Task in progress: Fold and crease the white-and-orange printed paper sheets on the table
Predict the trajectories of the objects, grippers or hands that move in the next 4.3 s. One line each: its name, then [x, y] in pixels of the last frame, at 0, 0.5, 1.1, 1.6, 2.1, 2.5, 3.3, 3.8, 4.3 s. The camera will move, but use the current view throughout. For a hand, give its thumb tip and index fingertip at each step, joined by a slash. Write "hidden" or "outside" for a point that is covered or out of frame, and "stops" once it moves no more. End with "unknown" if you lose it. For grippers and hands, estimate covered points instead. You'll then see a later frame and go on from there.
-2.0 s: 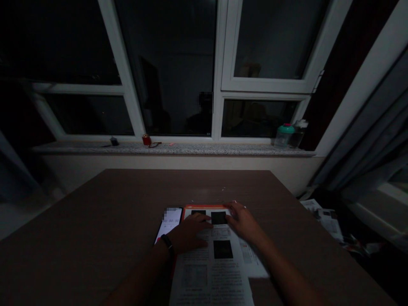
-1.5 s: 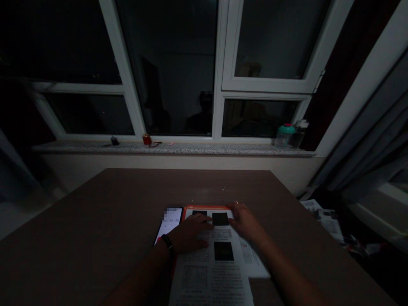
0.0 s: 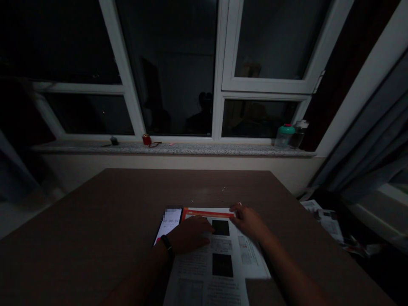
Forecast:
white-and-orange printed paper sheet: [209, 263] [207, 266] [208, 266] [208, 265] [216, 260] [223, 257] [226, 254] [229, 247] [230, 246]
left hand: [209, 242]/[216, 233] [210, 241]/[216, 233] [210, 242]/[216, 233] [210, 242]/[216, 233] [209, 250]/[217, 236] [211, 270]/[220, 238] [216, 254]/[220, 227] [214, 246]/[216, 224] [215, 249]/[220, 238]
right hand: [233, 218]/[231, 212] [232, 226]/[232, 218] [232, 225]/[231, 218] [231, 225]/[230, 222] [234, 216]/[229, 206] [231, 211]/[230, 214] [226, 216]/[224, 216] stops

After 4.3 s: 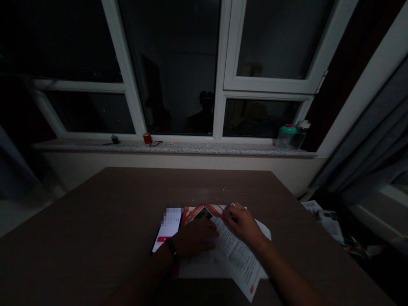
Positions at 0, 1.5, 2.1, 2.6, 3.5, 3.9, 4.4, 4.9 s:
left hand: [215, 248]/[220, 237] [215, 248]/[219, 238] [214, 250]/[221, 240] [215, 250]/[220, 239] [212, 247]/[220, 227] [212, 252]/[222, 229] stops
right hand: [228, 216]/[224, 217] [231, 227]/[226, 230] [234, 228]/[228, 231] [237, 230]/[232, 234] [233, 232]/[231, 232] [228, 233]/[225, 225] [227, 236]/[221, 226] [229, 237]/[222, 233]

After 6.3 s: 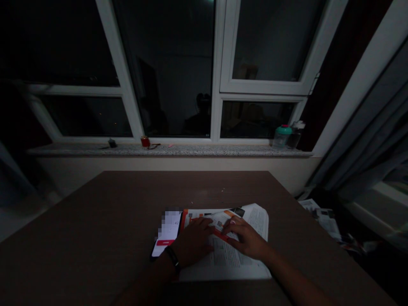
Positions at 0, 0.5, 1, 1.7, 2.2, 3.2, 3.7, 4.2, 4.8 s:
left hand: [211, 250]/[217, 232] [210, 250]/[217, 232] [211, 249]/[217, 232] [207, 243]/[208, 232] [215, 246]/[213, 235] [208, 241]/[210, 233] [208, 242]/[210, 231] [208, 241]/[210, 231] [205, 240]/[207, 230]

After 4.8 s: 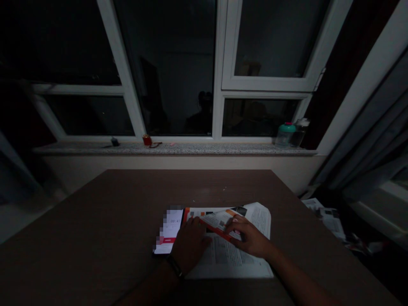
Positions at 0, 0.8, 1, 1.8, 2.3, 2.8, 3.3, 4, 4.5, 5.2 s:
left hand: [206, 238]/[209, 228] [209, 240]/[211, 226] [208, 241]/[210, 226] [213, 246]/[211, 227] [212, 243]/[211, 228] [211, 241]/[212, 226] [211, 241]/[210, 228] [213, 247]/[211, 224] stops

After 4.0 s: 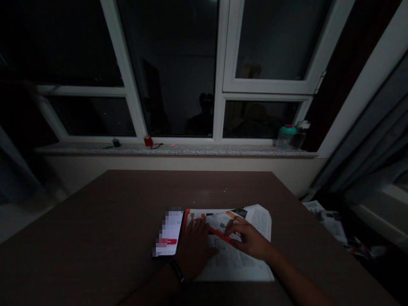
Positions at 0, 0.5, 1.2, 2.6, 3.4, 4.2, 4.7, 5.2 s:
left hand: [214, 249]/[211, 226] [214, 246]/[211, 224] [212, 247]/[211, 225] [218, 238]/[214, 228] [214, 235]/[215, 226] [212, 230]/[214, 226] stops

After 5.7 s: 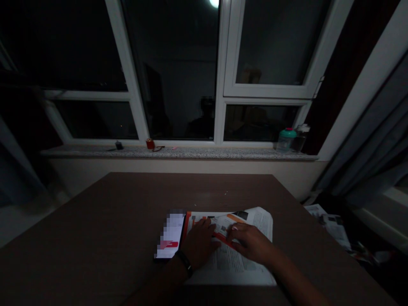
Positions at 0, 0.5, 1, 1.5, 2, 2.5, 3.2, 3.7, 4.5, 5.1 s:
left hand: [217, 243]/[217, 229] [213, 234]/[210, 240] [215, 238]/[213, 241] [211, 240]/[213, 232] stops
right hand: [234, 245]/[228, 245] [225, 242]/[224, 246] [224, 239]/[220, 242] [227, 248]/[220, 240] [231, 254]/[221, 239] [237, 263]/[231, 249] [242, 263]/[240, 255] stops

